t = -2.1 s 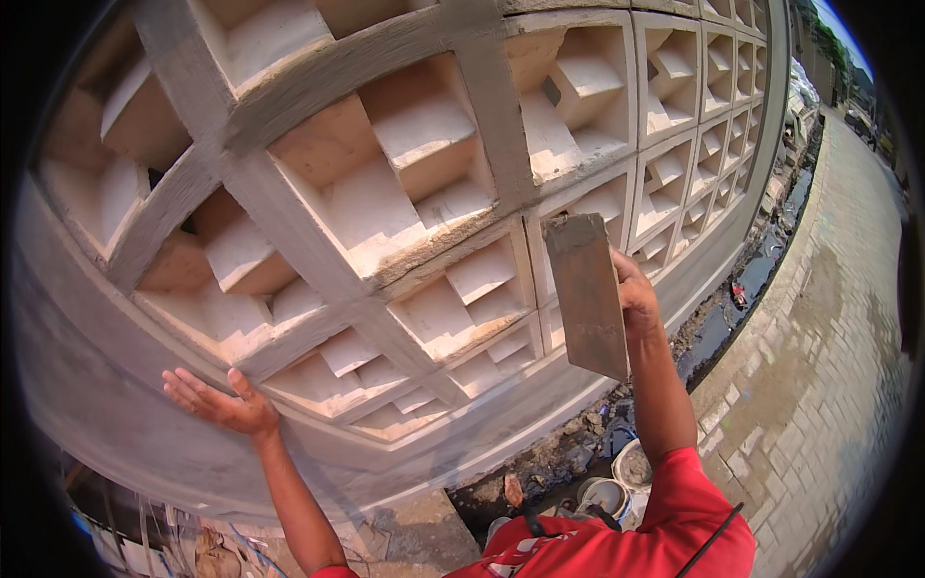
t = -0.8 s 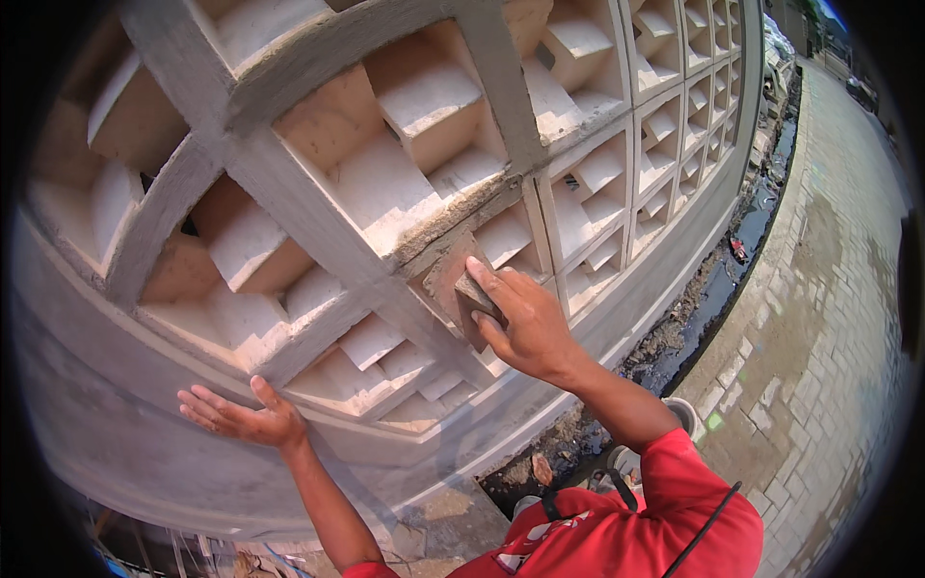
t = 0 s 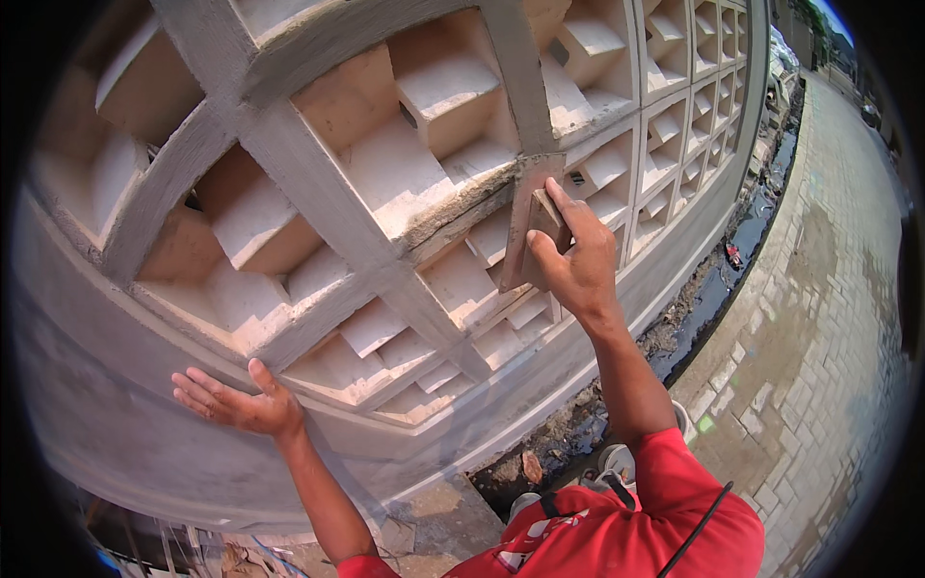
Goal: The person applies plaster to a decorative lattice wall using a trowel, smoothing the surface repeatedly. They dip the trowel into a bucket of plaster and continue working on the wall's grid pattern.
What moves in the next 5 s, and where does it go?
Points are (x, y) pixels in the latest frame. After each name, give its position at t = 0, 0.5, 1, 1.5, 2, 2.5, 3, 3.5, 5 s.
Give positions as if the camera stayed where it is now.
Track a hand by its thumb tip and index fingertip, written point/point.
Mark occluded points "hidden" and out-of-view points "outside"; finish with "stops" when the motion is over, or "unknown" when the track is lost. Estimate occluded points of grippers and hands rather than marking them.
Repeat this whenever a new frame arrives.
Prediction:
rectangular plastering trowel: (533, 224) (519, 247) (506, 267) (490, 278) (561, 288) (593, 157) (608, 167) (570, 234) (557, 200)
right hand: (531, 242)/(543, 184) (517, 265)/(530, 207) (507, 278)/(516, 223) (498, 289)/(503, 233) (561, 293)/(556, 228) (582, 124)/(558, 111) (601, 129)/(576, 124) (571, 245)/(565, 183) (567, 215)/(558, 154)

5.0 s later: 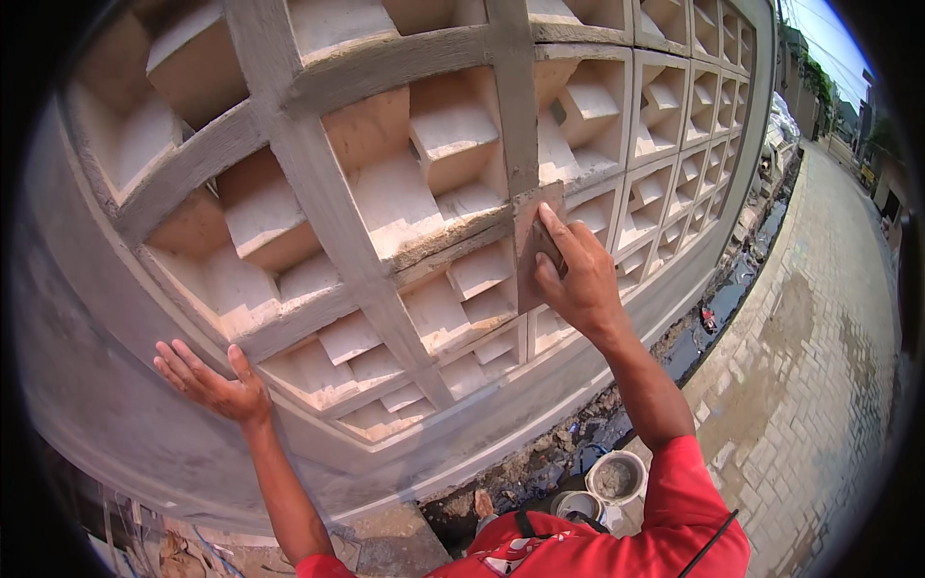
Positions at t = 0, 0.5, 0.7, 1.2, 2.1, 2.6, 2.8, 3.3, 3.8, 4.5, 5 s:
rectangular plastering trowel: (538, 246) (538, 237) (531, 220) (533, 211) (613, 219) (528, 102) (518, 156) (538, 151) (535, 146) (520, 190) (567, 399)
right hand: (545, 261)/(545, 204) (542, 248)/(540, 193) (540, 232)/(535, 180) (541, 219)/(532, 166) (641, 211)/(608, 164) (541, 105)/(537, 49) (537, 169)/(529, 114) (551, 158)/(539, 109) (544, 156)/(536, 105) (529, 219)/(530, 171) (570, 389)/(564, 364)

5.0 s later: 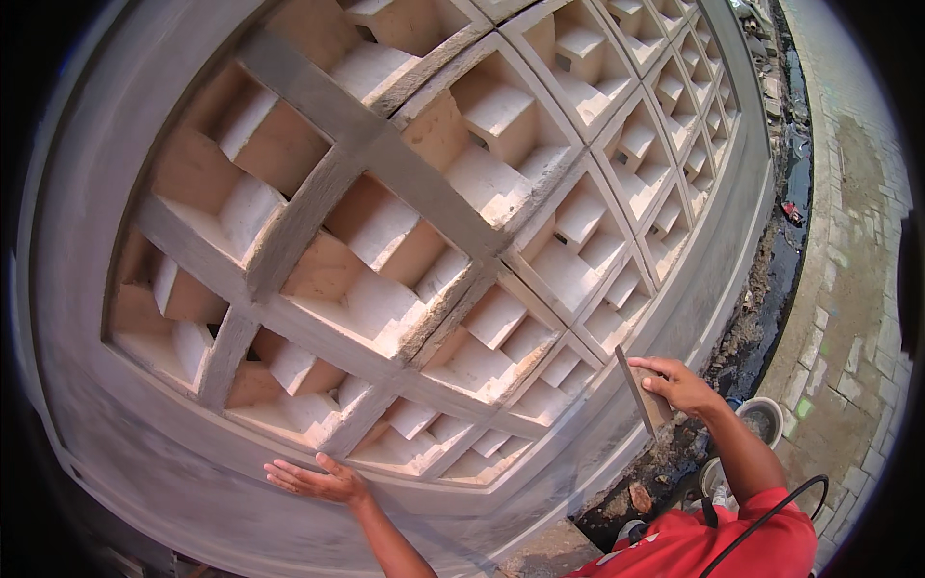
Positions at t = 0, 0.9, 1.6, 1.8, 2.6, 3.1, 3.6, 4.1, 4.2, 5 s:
rectangular plastering trowel: (642, 394) (500, 168) (552, 191) (517, 204) (455, 219) (475, 234) (494, 229) (489, 209) (506, 241) (527, 216)
right hand: (640, 384)/(629, 360) (488, 136)/(473, 141) (540, 162)/(521, 161) (522, 181)/(488, 147) (471, 217)/(427, 166) (490, 226)/(450, 177) (509, 238)/(473, 188) (505, 218)/(466, 172) (522, 243)/(485, 203) (511, 191)/(484, 183)

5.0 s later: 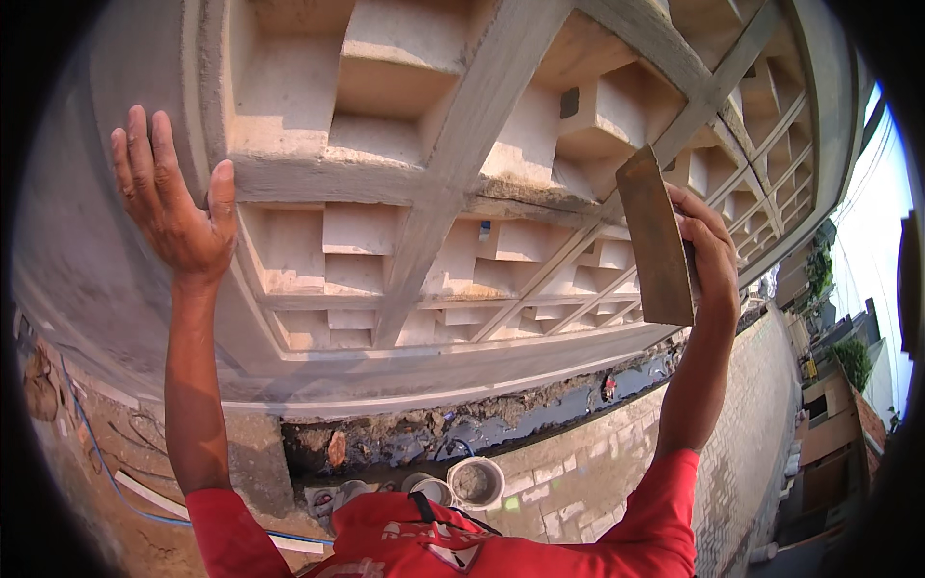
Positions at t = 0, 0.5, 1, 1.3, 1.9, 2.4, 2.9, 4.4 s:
rectangular plastering trowel: (656, 240) (652, 251) (644, 230) (667, 238) (647, 256) (630, 248) (663, 230) (594, 228)
left hand: (220, 156)/(166, 108) (223, 157)/(166, 107) (219, 156)/(163, 108) (222, 155)/(167, 107) (209, 161)/(150, 116) (207, 159)/(148, 113) (212, 163)/(149, 117) (215, 163)/(158, 115)
right hand: (680, 226)/(662, 191) (672, 232)/(647, 199) (657, 200)/(632, 180) (679, 204)/(652, 185) (668, 234)/(652, 213) (651, 227)/(640, 203) (685, 226)/(677, 193) (589, 241)/(617, 197)

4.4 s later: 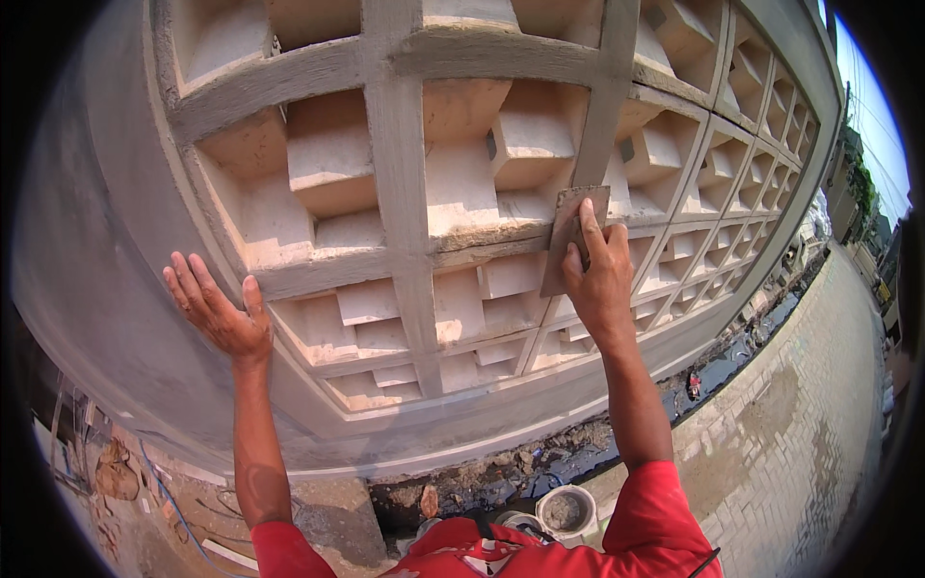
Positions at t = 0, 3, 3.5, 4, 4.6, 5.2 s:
rectangular plastering trowel: (574, 240) (557, 516) (553, 515) (562, 510) (545, 375) (505, 283)
right hand: (574, 253)/(585, 203) (558, 522)/(562, 521) (556, 523)/(557, 518) (561, 523)/(557, 510) (555, 384)/(558, 339) (500, 311)/(531, 264)

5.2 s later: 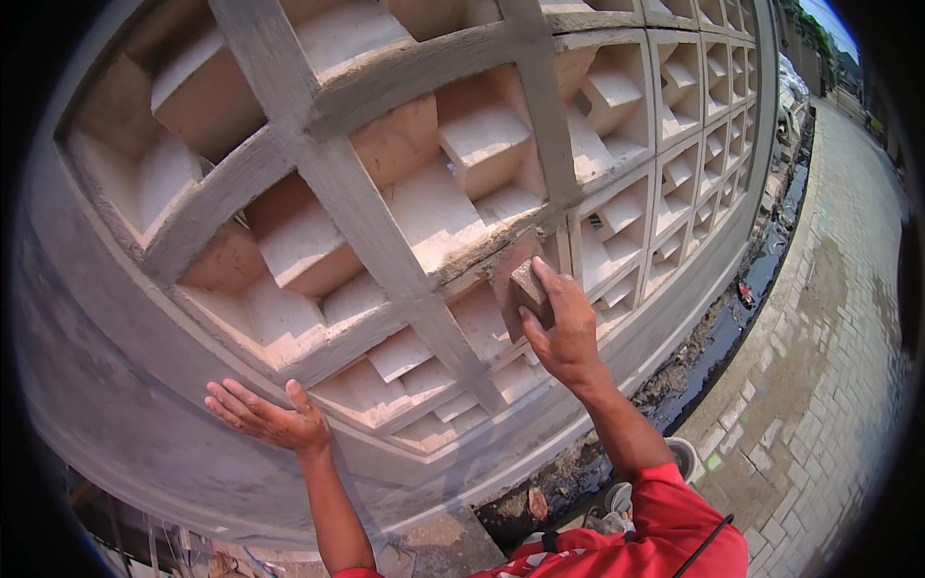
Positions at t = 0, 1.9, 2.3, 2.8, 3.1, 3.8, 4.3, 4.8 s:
rectangular plastering trowel: (522, 285) (550, 299) (486, 330) (569, 300) (524, 301) (497, 317) (495, 348) (441, 345)
right hand: (529, 313)/(538, 258) (552, 298)/(560, 258) (489, 328)/(504, 284) (564, 291)/(566, 250) (524, 294)/(529, 254) (509, 342)/(499, 287) (511, 368)/(499, 312) (447, 356)/(459, 302)

